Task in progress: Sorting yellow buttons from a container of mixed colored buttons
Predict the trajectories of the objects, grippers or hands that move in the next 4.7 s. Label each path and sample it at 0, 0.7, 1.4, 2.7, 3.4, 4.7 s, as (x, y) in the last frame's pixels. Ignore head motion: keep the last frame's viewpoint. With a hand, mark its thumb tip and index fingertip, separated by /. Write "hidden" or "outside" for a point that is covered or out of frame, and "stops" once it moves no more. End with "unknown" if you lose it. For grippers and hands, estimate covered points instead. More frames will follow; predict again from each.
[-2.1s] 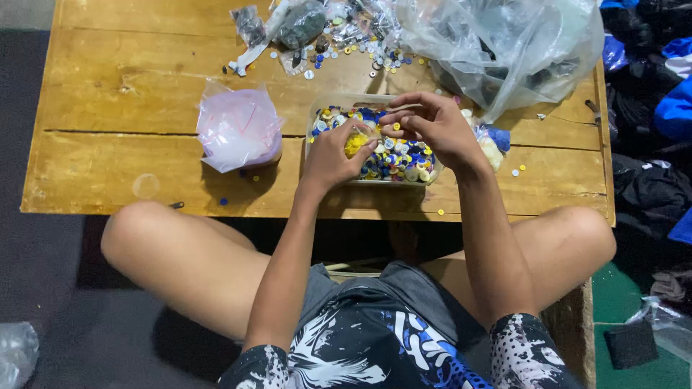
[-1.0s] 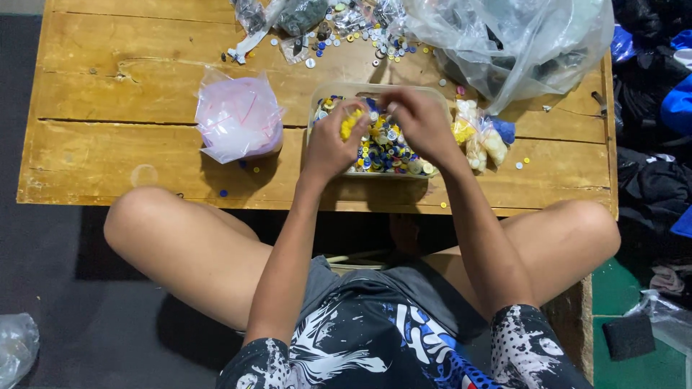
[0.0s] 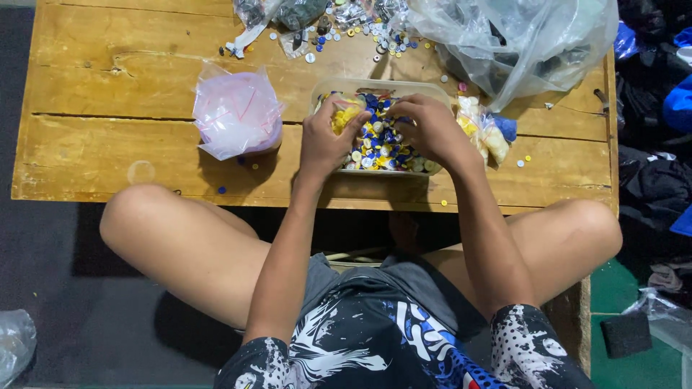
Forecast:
small clear bag of yellow buttons: (345, 117) (344, 109) (346, 115) (362, 130) stops
left hand: (370, 113)/(354, 112) (358, 115)/(349, 88) (363, 110)/(360, 99) (377, 139)/(379, 122) (383, 137)/(380, 122) (389, 139)/(383, 125)
right hand: (399, 127)/(387, 114) (387, 140)/(375, 121) (391, 128)/(384, 108) (385, 116)/(378, 102) (396, 97)/(391, 90) (387, 120)/(379, 99)

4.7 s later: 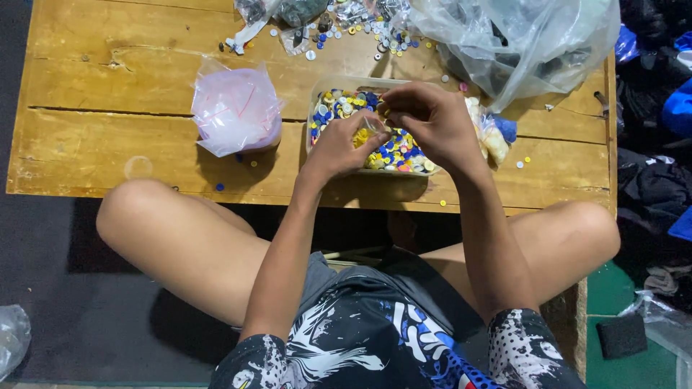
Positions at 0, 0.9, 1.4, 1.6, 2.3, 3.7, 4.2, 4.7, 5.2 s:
small clear bag of yellow buttons: (365, 133) (351, 125) (343, 111) (342, 105) (346, 107) (345, 113) stops
left hand: (390, 138)/(384, 125) (378, 120)/(372, 119) (364, 117)/(355, 95) (357, 116)/(345, 80) (363, 110)/(357, 95) (365, 106)/(355, 101) (367, 106)/(356, 97) (364, 109)/(359, 102) (362, 110)/(357, 102)
right hand: (388, 119)/(381, 98) (411, 109)/(398, 94) (369, 149)/(355, 136) (367, 152)/(355, 140) (391, 137)/(380, 130) (390, 152)/(386, 148) (358, 182)/(352, 162) (360, 184)/(348, 157) (368, 187)/(354, 165)

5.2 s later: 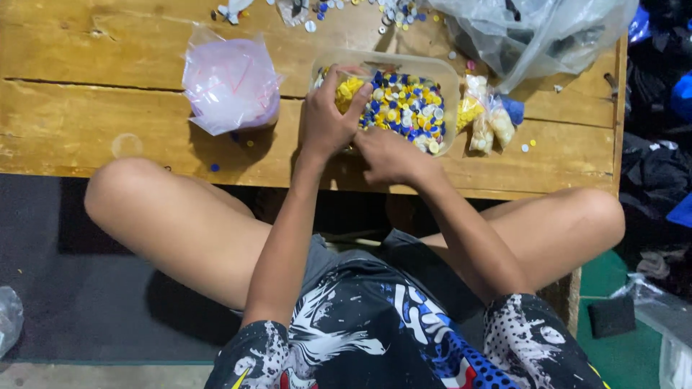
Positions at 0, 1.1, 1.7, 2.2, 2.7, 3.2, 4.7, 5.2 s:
small clear bag of yellow buttons: (349, 91) (355, 91) (355, 91) (351, 91) (351, 93) (352, 93) (372, 111) (375, 114)
handful of mixed colored buttons: hidden hidden hidden hidden (402, 111) (409, 98) hidden hidden
left hand: (368, 86)/(362, 77) (376, 86)/(370, 76) (378, 84)/(370, 73) (373, 82)/(368, 71) (373, 85)/(366, 74) (375, 87)/(368, 75) (395, 117)/(391, 100) (401, 120)/(395, 105)
right hand: (369, 169)/(355, 146) (364, 161)/(360, 143) (363, 161)/(359, 146) (366, 159)/(367, 144) (392, 94)/(388, 96) (406, 95)/(394, 70) (408, 83)/(402, 77) (403, 84)/(395, 81)

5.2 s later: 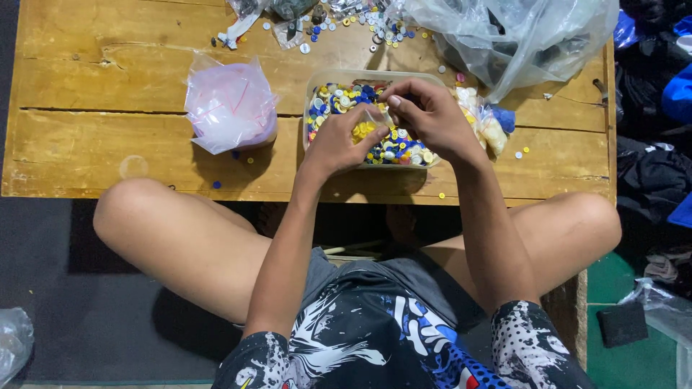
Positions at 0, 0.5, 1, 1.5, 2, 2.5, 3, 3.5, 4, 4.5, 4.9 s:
right hand: (391, 98)/(383, 95) (405, 95)/(398, 79) (393, 94)/(391, 87) (384, 94)/(381, 88) (395, 90)/(388, 90) (381, 104)/(384, 103) (402, 80)/(386, 89) (402, 90)/(388, 80) (400, 103)/(390, 88) (411, 104)/(393, 87) (407, 105)/(393, 82)

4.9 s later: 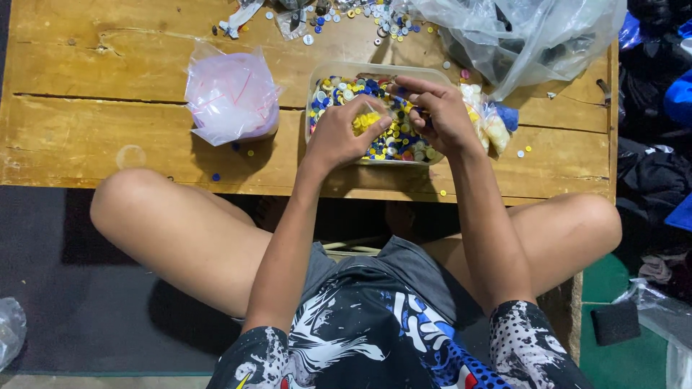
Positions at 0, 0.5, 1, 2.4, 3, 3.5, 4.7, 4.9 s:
left hand: (392, 121)/(389, 108) (391, 125)/(386, 112) (392, 121)/(388, 109) (393, 126)/(393, 110) (388, 135)/(382, 120) (391, 116)/(392, 106) (393, 121)/(390, 107) (391, 122)/(385, 119)
right hand: (412, 100)/(399, 77) (409, 88)/(398, 87) (407, 80)/(393, 96) (411, 93)/(401, 81) (394, 96)/(376, 81) (421, 89)/(413, 70) (399, 92)/(396, 74) (386, 93)/(378, 74)

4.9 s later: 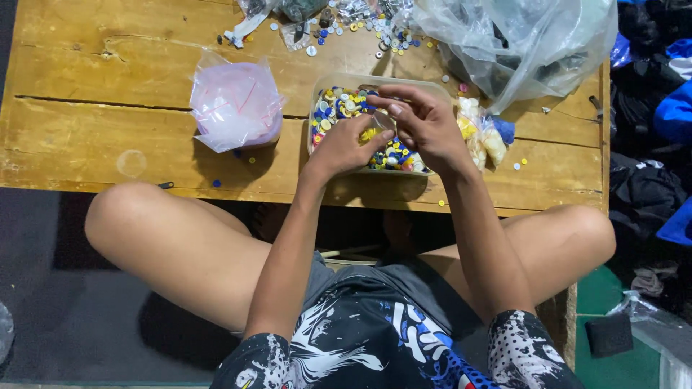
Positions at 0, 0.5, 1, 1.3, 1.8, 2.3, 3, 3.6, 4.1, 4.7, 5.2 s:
left hand: (393, 134)/(387, 130) (392, 124)/(397, 115) (393, 125)/(393, 120) (394, 126)/(395, 120) (390, 123)/(393, 114) (389, 121)/(395, 112) (395, 131)/(388, 128) (390, 134)/(389, 115) (390, 130)/(390, 113) (387, 142)/(391, 119) (391, 135)/(394, 119)
right hand: (389, 106)/(382, 87) (423, 108)/(412, 83) (409, 101)/(404, 88) (404, 104)/(390, 98) (417, 97)/(397, 81) (416, 107)/(414, 85) (393, 104)/(384, 78) (418, 98)/(407, 86) (407, 107)/(403, 87) (388, 101)/(390, 103) (421, 116)/(416, 84)

